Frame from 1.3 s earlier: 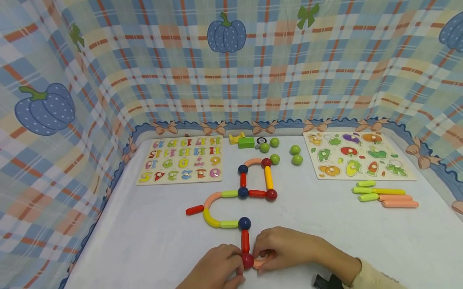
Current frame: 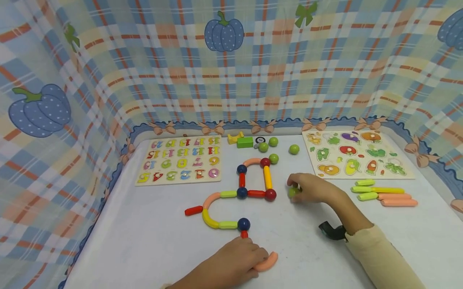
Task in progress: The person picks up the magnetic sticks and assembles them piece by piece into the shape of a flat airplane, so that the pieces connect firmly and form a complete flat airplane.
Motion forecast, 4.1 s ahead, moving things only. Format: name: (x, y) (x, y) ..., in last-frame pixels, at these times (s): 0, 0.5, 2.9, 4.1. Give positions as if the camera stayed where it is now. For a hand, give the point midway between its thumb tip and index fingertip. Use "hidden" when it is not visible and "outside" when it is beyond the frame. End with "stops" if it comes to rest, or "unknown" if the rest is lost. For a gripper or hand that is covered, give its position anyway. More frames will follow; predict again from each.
green magnetic ball: (294, 192) (285, 248) (288, 261) (288, 261)
long yellow magnetic stick: (389, 190) (389, 190) (372, 185) (332, 182)
right hand: (290, 194) (282, 255) (367, 188) (324, 180)

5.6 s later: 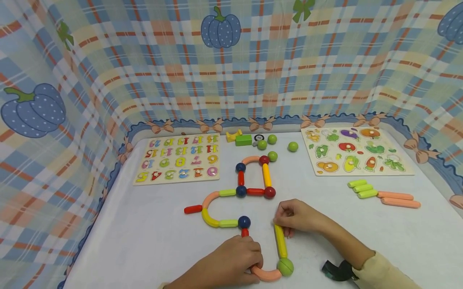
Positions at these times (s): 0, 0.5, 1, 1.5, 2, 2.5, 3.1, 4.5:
green magnetic ball: (273, 157) (273, 157) (273, 157) (272, 157) (293, 178) (281, 217) stops
short red magnetic stick: (193, 210) (193, 210) (193, 210) (193, 210) (193, 210) (193, 210) (196, 209) (261, 216)
left hand: (260, 272) (261, 275) (260, 275) (282, 259) (288, 268) (286, 270) (207, 214) (261, 217)
right hand: (277, 220) (278, 219) (278, 215) (276, 156) (286, 185) (275, 217) stops

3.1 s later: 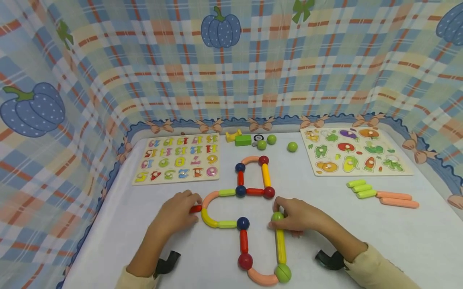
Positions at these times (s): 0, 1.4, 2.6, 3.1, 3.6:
short red magnetic stick: (195, 209) (260, 216) stops
left hand: (207, 214) (261, 217) (247, 222) (247, 221) (248, 216)

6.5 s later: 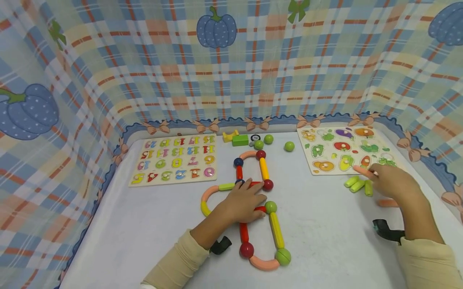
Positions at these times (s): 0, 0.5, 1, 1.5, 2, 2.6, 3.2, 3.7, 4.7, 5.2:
long pink magnetic stick: (339, 184) (288, 185) (287, 185) (286, 185) (286, 185) (286, 185) (286, 185) (286, 185) (295, 187) (299, 187)
long pink magnetic stick: (389, 203) (389, 203) (389, 203) (389, 203) (390, 206) (318, 210) (286, 200) (287, 201) (295, 198) (299, 196)
green magnetic ball: (289, 146) (289, 146) (289, 146) (289, 146) (289, 146) (289, 146) (289, 146) (289, 146) (289, 147) (303, 167)

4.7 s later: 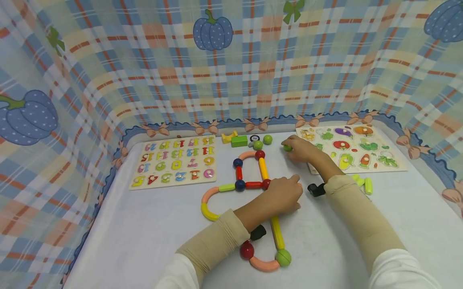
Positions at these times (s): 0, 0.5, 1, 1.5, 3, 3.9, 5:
long pink magnetic stick: (294, 187) (298, 187) (299, 189) (299, 189) (298, 189) (295, 190) (282, 186)
green magnetic ball: (287, 147) (302, 166) (311, 189) (307, 190) stops
short lime magnetic stick: (368, 185) (368, 185) (368, 185) (368, 185) (368, 185) (368, 185) (369, 198)
right hand: (286, 149) (298, 166) (306, 190) (300, 192) (302, 190) (303, 182) (355, 193)

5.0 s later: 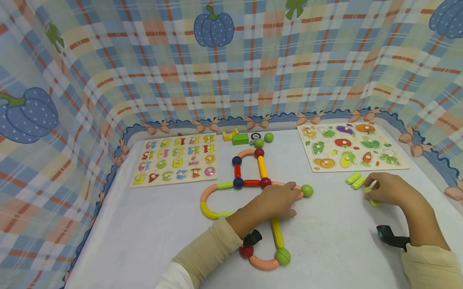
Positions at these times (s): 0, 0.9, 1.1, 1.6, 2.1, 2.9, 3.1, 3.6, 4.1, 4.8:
short lime magnetic stick: (371, 197) (319, 184) stops
short lime magnetic stick: (353, 178) (353, 178) (353, 178) (353, 178) (338, 180) (321, 194) stops
right hand: (357, 191) (313, 185) (313, 186) (346, 174) (334, 182) (319, 196) (321, 193) (319, 183) (320, 180) (311, 166)

